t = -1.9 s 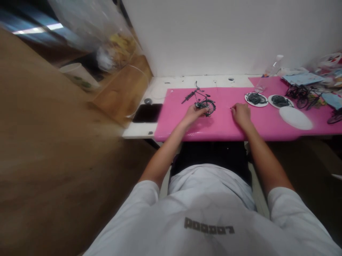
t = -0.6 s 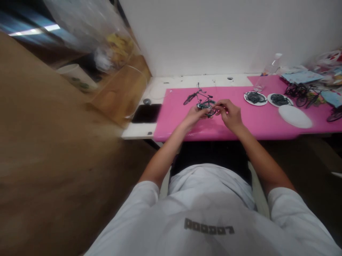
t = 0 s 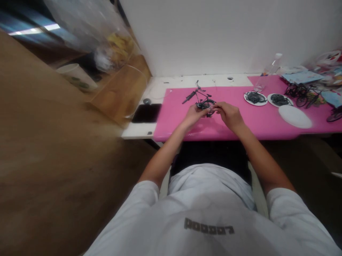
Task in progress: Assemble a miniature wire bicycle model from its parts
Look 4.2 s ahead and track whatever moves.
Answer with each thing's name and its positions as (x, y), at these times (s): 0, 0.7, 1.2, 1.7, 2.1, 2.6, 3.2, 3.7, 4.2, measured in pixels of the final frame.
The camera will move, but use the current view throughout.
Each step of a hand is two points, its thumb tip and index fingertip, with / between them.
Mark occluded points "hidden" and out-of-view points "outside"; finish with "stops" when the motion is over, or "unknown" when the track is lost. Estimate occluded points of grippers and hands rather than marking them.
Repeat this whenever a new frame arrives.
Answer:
right hand: (214, 108)/(212, 108) (212, 110)/(215, 109) (213, 108)/(215, 112) (213, 109)/(214, 111) (212, 108)/(214, 116) (211, 111)/(211, 111) (211, 111)/(212, 113) (210, 109)/(211, 118) (212, 106)/(214, 115)

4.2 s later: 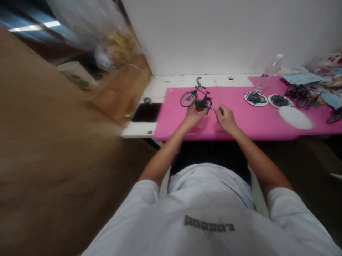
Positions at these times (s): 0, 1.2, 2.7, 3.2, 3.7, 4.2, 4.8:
miniature black bicycle model: (197, 100) (203, 102) (209, 105) (207, 104) stops
small screwdriver: (215, 110) (219, 106) (215, 111) (214, 112) (214, 113) (223, 108) (223, 107)
left hand: (207, 108)/(205, 105) (208, 112)/(210, 110) (215, 118)/(208, 109) (214, 116)/(206, 107) (212, 117)/(206, 108) (216, 116)/(208, 101) (216, 114)/(209, 98)
right hand: (213, 106)/(215, 115) (218, 102)/(214, 108) (211, 112)/(212, 113) (208, 113)/(208, 111) (206, 114)/(208, 114) (215, 105)/(215, 105) (213, 106)/(215, 109)

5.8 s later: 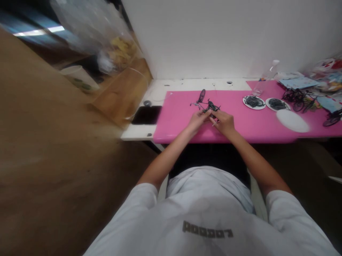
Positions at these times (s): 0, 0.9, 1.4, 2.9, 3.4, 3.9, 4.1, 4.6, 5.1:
miniature black bicycle model: (206, 106) (198, 106) (199, 107) (201, 109) (200, 108) (191, 106) (192, 106) stops
left hand: (213, 109)/(212, 112) (207, 112)/(205, 110) (207, 115)/(205, 111) (211, 119)/(207, 114) (210, 117)/(207, 114) (202, 111)/(198, 110) (202, 111)/(199, 110) stops
right hand: (210, 116)/(209, 114) (227, 109)/(226, 110) (224, 111)/(224, 108) (210, 115)/(210, 116) (210, 117)/(209, 114) (220, 117)/(219, 106) (218, 117)/(214, 114) (222, 115)/(220, 115) (222, 115)/(223, 114)

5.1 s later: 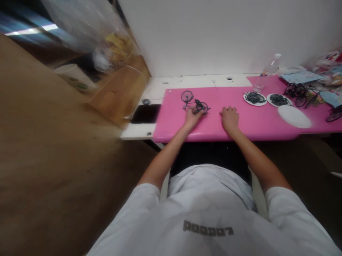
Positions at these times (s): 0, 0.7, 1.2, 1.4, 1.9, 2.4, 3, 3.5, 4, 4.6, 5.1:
right hand: (223, 112)/(223, 111) (216, 117)/(214, 118) (213, 117)/(211, 118) stops

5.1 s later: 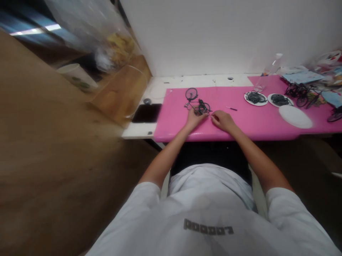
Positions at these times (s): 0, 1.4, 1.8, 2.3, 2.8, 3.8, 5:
right hand: (212, 118)/(211, 118) (211, 115)/(212, 114) (213, 114)/(213, 110) (213, 107)/(211, 108) (213, 108)/(212, 109) (209, 112)/(207, 113) (209, 112)/(208, 112)

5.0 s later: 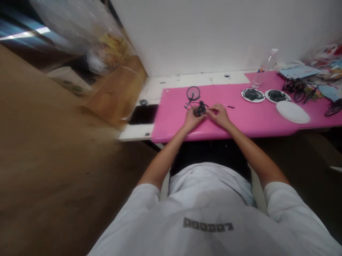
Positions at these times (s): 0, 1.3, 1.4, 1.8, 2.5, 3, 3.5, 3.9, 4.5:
miniature black bicycle model: (197, 103) (197, 103) (198, 102) (200, 96) stops
left hand: (207, 115)/(201, 110) (208, 115)/(202, 110) (208, 115)/(202, 109) (209, 111)/(204, 102) (210, 112)/(204, 102) (211, 111)/(205, 102) stops
right hand: (207, 110)/(206, 111) (206, 111)/(207, 112) (206, 111)/(207, 111) (208, 105)/(209, 106) stops

